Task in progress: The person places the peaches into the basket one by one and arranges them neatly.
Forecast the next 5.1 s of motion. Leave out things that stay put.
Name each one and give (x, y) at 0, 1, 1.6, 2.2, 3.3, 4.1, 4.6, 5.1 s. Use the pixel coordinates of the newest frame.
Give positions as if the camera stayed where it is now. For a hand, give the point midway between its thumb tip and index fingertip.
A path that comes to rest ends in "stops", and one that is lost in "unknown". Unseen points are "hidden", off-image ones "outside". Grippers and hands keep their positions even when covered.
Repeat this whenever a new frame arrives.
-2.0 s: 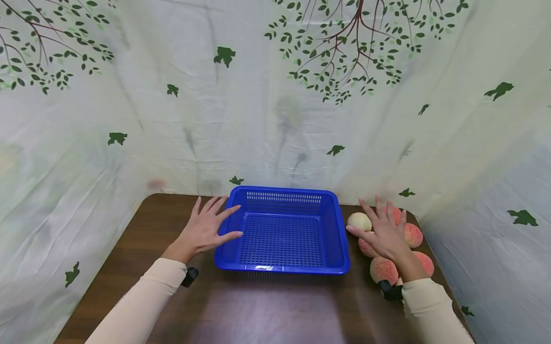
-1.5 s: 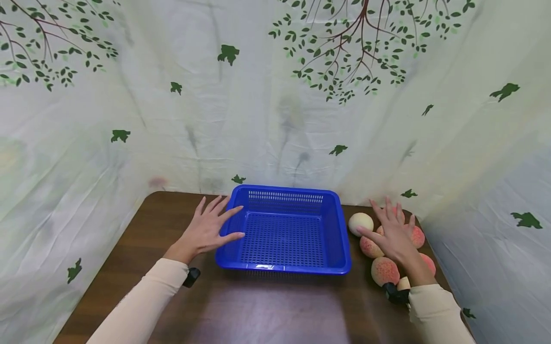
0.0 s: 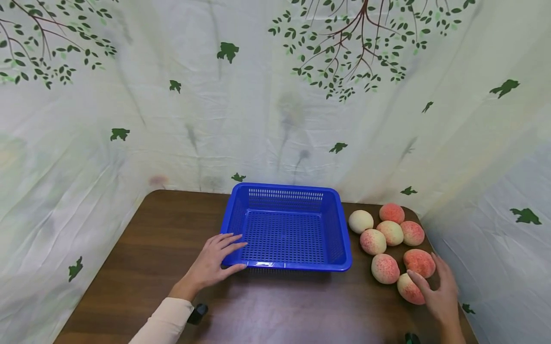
pink and cream peach: (412, 289) (413, 287) (415, 289) (423, 286) (342, 215) (287, 194) (264, 199) (256, 206)
right hand: (415, 261) (411, 280) (408, 281) (418, 275) (338, 212) (280, 193) (258, 198) (250, 206)

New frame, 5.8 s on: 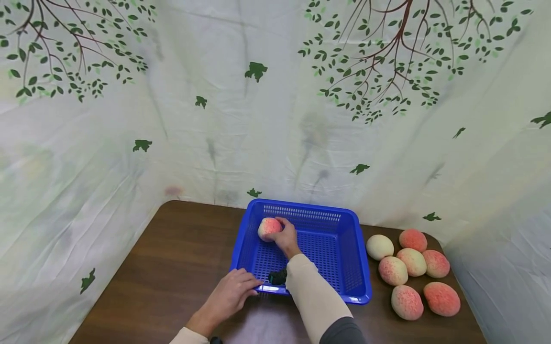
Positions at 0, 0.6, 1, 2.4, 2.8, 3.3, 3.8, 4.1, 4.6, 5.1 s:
speckled pink and cream peach: (407, 302) (407, 302) (407, 302) (407, 302) (407, 302) (407, 302) (410, 301) (410, 300) (412, 301) (416, 292)
right hand: (262, 227) (260, 226) (274, 218) (376, 245) (394, 265) (400, 284) (398, 290) (398, 290) (404, 294) (406, 282)

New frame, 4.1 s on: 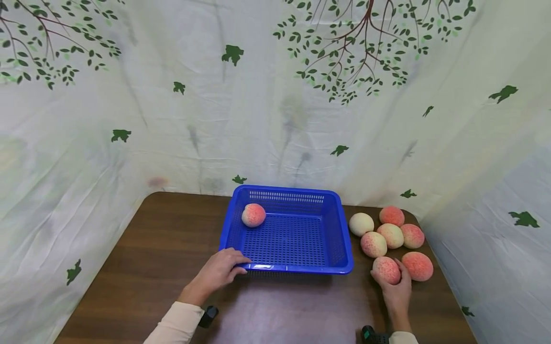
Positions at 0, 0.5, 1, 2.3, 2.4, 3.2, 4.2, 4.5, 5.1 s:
speckled pink and cream peach: (386, 270) (388, 271) (391, 262) (338, 211) (330, 207) (295, 203) (277, 214) stops
right hand: (377, 264) (382, 266) (383, 255) (332, 207) (324, 204) (287, 201) (270, 213) stops

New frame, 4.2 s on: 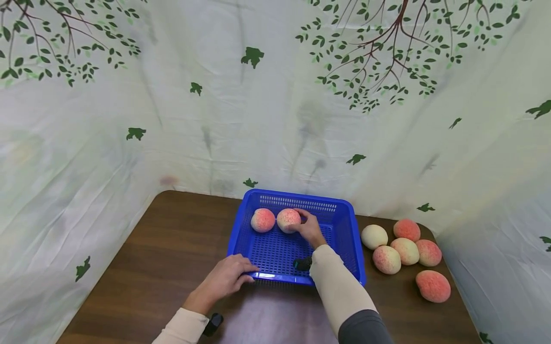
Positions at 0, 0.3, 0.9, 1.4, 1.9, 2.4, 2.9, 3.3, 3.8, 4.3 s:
right hand: (281, 218) (281, 218) (281, 219) (281, 219) (296, 213) (323, 216) (352, 221) (383, 231) (425, 254) (440, 278)

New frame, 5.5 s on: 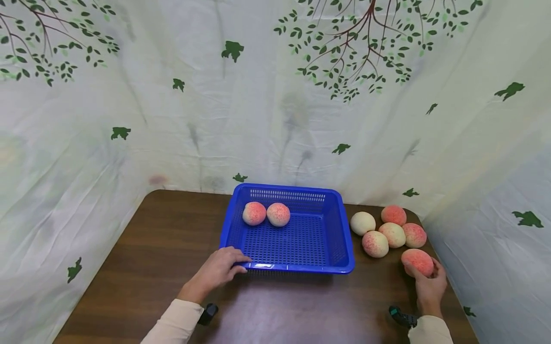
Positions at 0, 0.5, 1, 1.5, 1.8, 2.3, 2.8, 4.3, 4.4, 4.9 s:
reddish pink peach: (417, 262) (413, 251) (394, 230) (361, 209) (342, 203) (319, 200) (308, 206) (302, 215) stops
right hand: (413, 257) (409, 246) (390, 226) (356, 206) (337, 200) (313, 198) (303, 204) (300, 209) (303, 206) (323, 202)

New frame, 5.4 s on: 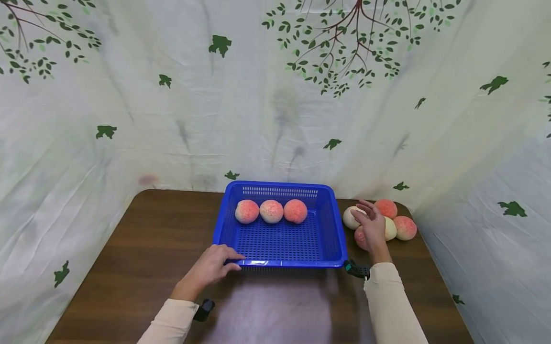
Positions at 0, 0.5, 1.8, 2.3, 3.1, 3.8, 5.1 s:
cream peach with pink blush: (362, 238) (362, 238) (367, 237) (371, 228) (334, 213) (294, 210) (245, 228)
right hand: (348, 205) (367, 220) (361, 235) (365, 223) (330, 208) (288, 206) (241, 226)

